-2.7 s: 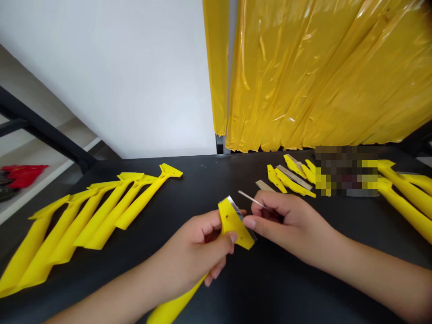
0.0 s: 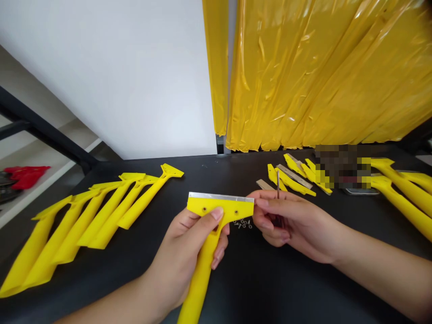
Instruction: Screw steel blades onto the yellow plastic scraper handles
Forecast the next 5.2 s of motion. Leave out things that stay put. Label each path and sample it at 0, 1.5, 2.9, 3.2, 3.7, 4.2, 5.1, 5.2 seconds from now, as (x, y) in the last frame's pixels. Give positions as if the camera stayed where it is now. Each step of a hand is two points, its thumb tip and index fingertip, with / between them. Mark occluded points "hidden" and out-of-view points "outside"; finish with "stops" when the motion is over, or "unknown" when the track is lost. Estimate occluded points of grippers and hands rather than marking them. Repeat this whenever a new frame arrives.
yellow scraper handle with blade: (209, 248) (200, 244) (200, 244) (200, 243) (199, 244) (209, 253) stops
red-handled screwdriver: (278, 202) (269, 174) (270, 192) (270, 190) (280, 189) (279, 198) (279, 206) (280, 213)
yellow clamp plate: (220, 208) (212, 201) (212, 200) (213, 200) (213, 201) (226, 212) stops
left hand: (227, 207)/(226, 232) (220, 201)/(217, 232) (219, 201)/(216, 228) (219, 202)/(216, 228) (221, 203)/(216, 226) (230, 212)/(226, 239) (232, 214)/(224, 241) (235, 216)/(225, 243)
right hand: (255, 203)/(255, 214) (267, 185)/(262, 182) (270, 189)/(269, 191) (269, 190)/(269, 192) (281, 185)/(281, 186) (282, 190)/(280, 189) (288, 204)/(286, 205) (290, 214)/(285, 217)

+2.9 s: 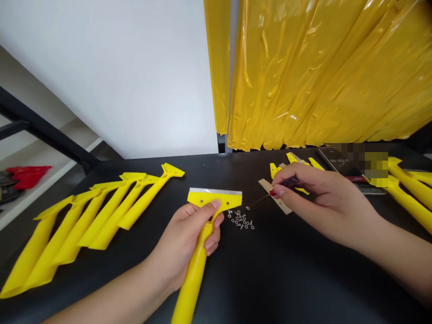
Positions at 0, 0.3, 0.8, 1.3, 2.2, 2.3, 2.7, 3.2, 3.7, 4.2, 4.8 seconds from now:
yellow scraper handle with blade: (202, 245) (202, 244) (202, 245) (212, 254) (212, 254) (211, 255) (210, 257) (203, 256) (200, 253) stops
red-handled screwdriver: (274, 192) (274, 190) (285, 189) (284, 199) (285, 206) (286, 214) (276, 228) (271, 218) (264, 212) stops
yellow clamp plate: (215, 200) (215, 200) (215, 200) (228, 213) (228, 213) (228, 213) (225, 211) (218, 203) (215, 198) stops
left hand: (222, 201)/(218, 229) (222, 202)/(218, 228) (224, 203)/(219, 227) (233, 212)/(229, 240) (235, 214)/(227, 242) (237, 216)/(227, 244) (239, 216)/(225, 246) (233, 211)/(221, 244) (228, 205)/(218, 240) stops
right hand: (275, 189)/(273, 191) (273, 190)/(273, 192) (286, 184)/(286, 186) (288, 191)/(285, 189) (294, 205)/(292, 206) (296, 215)/(292, 219) (284, 239)/(281, 238) (274, 222)/(286, 225) (268, 218)/(273, 218) (267, 215)/(270, 216) (268, 214)/(272, 211)

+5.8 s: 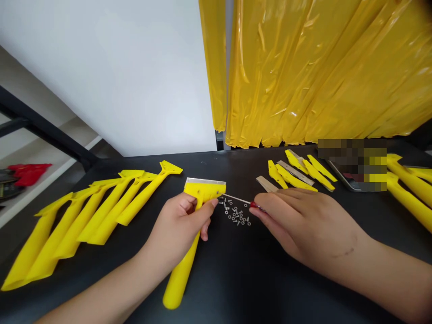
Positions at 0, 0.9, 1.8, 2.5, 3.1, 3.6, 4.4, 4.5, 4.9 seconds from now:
yellow scraper handle with blade: (193, 239) (198, 230) (220, 253) (215, 253) (213, 253) (212, 254) (197, 233) stops
red-handled screwdriver: (254, 204) hidden hidden (282, 240) (289, 242) (277, 222) (261, 193) (267, 192) (268, 200)
yellow clamp plate: (205, 189) (221, 190) (249, 230) (250, 227) (249, 227) (248, 227) (221, 192) stops
left hand: (220, 200)/(208, 226) (217, 191)/(217, 208) (243, 229)/(240, 216) (243, 228)/(239, 208) (243, 224)/(237, 217) (241, 221)/(237, 220) (216, 197)/(216, 194) (215, 196)/(215, 194) (215, 195)/(212, 196)
right hand: (260, 210)/(263, 216) (252, 210)/(247, 209) (250, 211)/(244, 220) (247, 210)/(247, 222) (247, 210)/(248, 226) (241, 210)/(250, 227) (266, 190)/(254, 192) (261, 200)/(248, 200) (267, 198)/(258, 201)

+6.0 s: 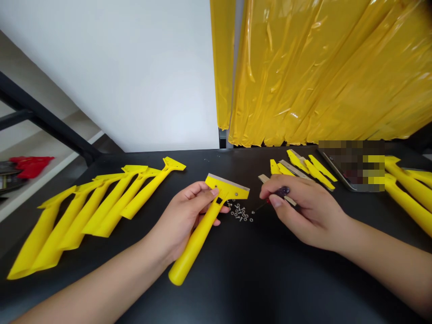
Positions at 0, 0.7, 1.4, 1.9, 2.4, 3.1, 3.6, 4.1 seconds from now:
yellow scraper handle with blade: (204, 229) (204, 234) (219, 268) (219, 267) (220, 267) (215, 252) (205, 239) (204, 228)
red-handled screwdriver: (271, 198) (287, 190) (286, 203) (284, 207) (283, 212) (273, 222) (269, 205) (262, 202)
yellow clamp plate: (227, 188) (230, 196) (259, 234) (259, 233) (259, 233) (245, 210) (227, 189) (222, 182)
left hand: (222, 190)/(219, 193) (225, 195)/(225, 201) (246, 224)/(254, 228) (245, 222)/(252, 226) (246, 222)/(252, 226) (239, 209)/(237, 214) (224, 194)/(216, 200) (218, 191)/(213, 194)
right hand: (269, 198)/(264, 202) (290, 187)/(279, 187) (296, 199)/(283, 198) (291, 205)/(280, 204) (291, 213)/(280, 213) (292, 233)/(274, 236) (272, 211)/(275, 213) (270, 209)/(268, 209)

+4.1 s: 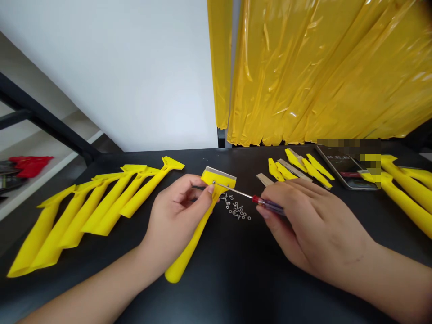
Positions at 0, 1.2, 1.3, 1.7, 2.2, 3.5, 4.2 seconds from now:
yellow scraper handle with blade: (201, 226) (201, 225) (201, 225) (201, 225) (200, 224) (199, 213) (197, 219)
red-handled screwdriver: (257, 200) (256, 193) (256, 194) (256, 194) (254, 193) (253, 195) (306, 145)
left hand: (215, 189)/(210, 192) (215, 189)/(211, 193) (216, 189)/(212, 193) (216, 189)/(211, 193) (216, 189)/(210, 192) (214, 193)/(209, 179) (217, 185)/(212, 181)
right hand: (265, 206)/(263, 207) (262, 201)/(262, 198) (262, 202)/(261, 196) (261, 202)/(261, 197) (260, 203)/(261, 199) (253, 194)/(261, 213) (300, 158)/(299, 154)

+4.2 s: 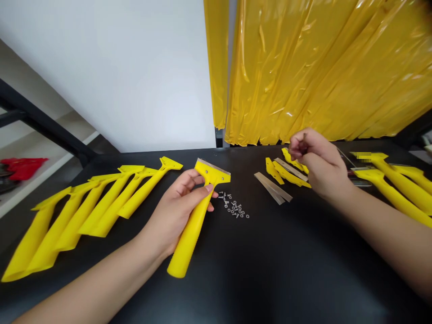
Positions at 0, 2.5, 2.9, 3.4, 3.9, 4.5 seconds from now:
yellow scraper handle with blade: (196, 219) hidden (396, 211) stops
red-handled screwdriver: (302, 144) (351, 185) (280, 171) (275, 184) (272, 190) (287, 181)
yellow clamp plate: (212, 174) hidden (378, 199) stops
yellow scraper handle: (147, 187) (159, 173) (161, 173) (162, 176) (178, 192) (195, 209)
steel blade: (275, 187) (275, 187) (275, 187) (270, 192) (265, 190) (270, 186)
yellow clamp plate: (273, 171) (273, 171) (271, 167) (260, 170) stops
left hand: (216, 184)/(211, 180) (168, 178)/(159, 180) (167, 175)/(165, 179) (181, 174)/(181, 166) (198, 189)/(200, 179) (219, 211)/(215, 201)
right hand: (297, 156)/(295, 153) (335, 178)/(317, 164) (277, 169)/(272, 170) (271, 182)/(258, 181) (266, 188)/(266, 185) (262, 182)/(272, 193)

